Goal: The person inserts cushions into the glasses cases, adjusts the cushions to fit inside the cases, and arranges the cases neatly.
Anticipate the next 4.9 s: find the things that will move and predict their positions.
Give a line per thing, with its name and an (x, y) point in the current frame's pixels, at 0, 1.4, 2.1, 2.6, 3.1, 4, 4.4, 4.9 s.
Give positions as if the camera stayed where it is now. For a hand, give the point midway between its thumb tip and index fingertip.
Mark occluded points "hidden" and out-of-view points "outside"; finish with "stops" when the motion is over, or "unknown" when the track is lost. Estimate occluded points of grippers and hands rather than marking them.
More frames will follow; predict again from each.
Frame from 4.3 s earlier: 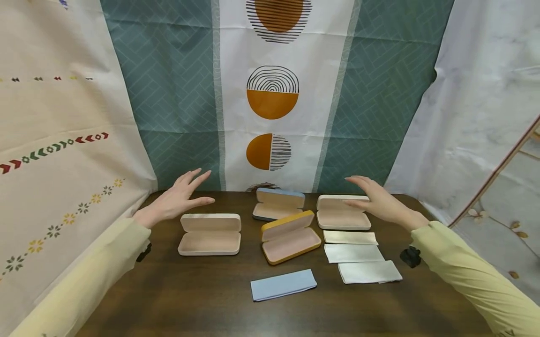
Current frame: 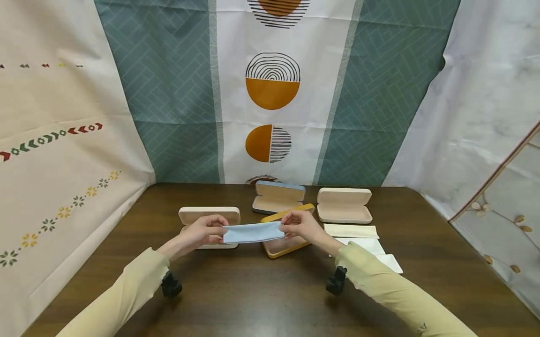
light blue folded cloth: (253, 233) (207, 234) stops
left hand: (224, 230) (180, 229) (180, 229) (180, 229) (177, 219) (184, 212) stops
right hand: (278, 227) (229, 233) (230, 235) (229, 238) (230, 224) (228, 211) stops

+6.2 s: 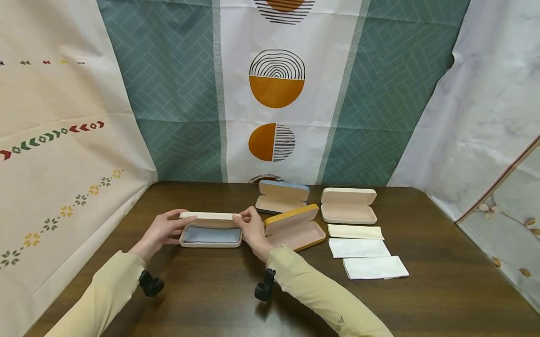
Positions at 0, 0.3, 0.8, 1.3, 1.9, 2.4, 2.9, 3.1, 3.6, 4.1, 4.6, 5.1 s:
white glasses case: (211, 227) (211, 228) (211, 229) (211, 229) (211, 231) (211, 230) (211, 231) (211, 231) (211, 231) (211, 231) (203, 224) (199, 218)
left hand: (187, 214) (188, 212) (187, 215) (187, 216) (187, 219) (187, 221) (186, 222) (185, 222) (186, 226) (185, 227) (179, 223) (174, 217)
right hand: (233, 217) (233, 217) (233, 222) (232, 222) (230, 223) (230, 226) (230, 227) (230, 227) (230, 232) (229, 234) (221, 228) (216, 222)

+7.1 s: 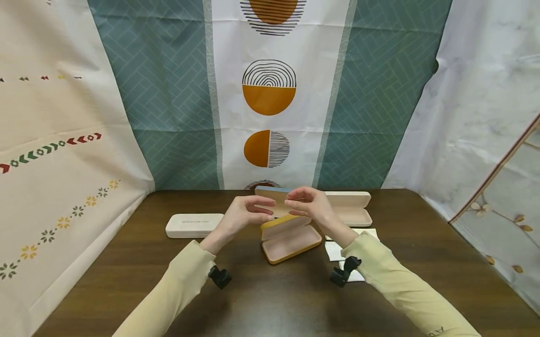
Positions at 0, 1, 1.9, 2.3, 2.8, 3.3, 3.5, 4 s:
white folded cloth: (354, 273) (354, 273) (369, 269) (370, 269) (368, 259) (362, 247) (359, 243) (342, 240)
left hand: (271, 210) (333, 247) (341, 264) (342, 267) (343, 258) (338, 243) (336, 242) (318, 245)
right hand: (286, 199) (366, 236) (388, 261) (389, 264) (389, 252) (384, 239) (379, 236) (361, 232)

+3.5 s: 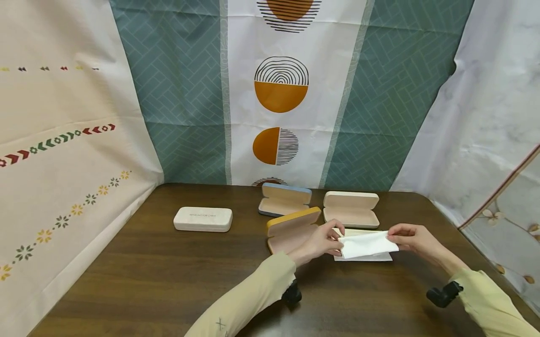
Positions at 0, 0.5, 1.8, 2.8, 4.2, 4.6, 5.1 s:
white folded cloth: (368, 244) (351, 241) (299, 238) stops
left hand: (343, 242) (325, 244) (277, 247) (271, 245) (269, 223) stops
right hand: (387, 238) (369, 234) (317, 230) (316, 232) (317, 212) (319, 214) (319, 218)

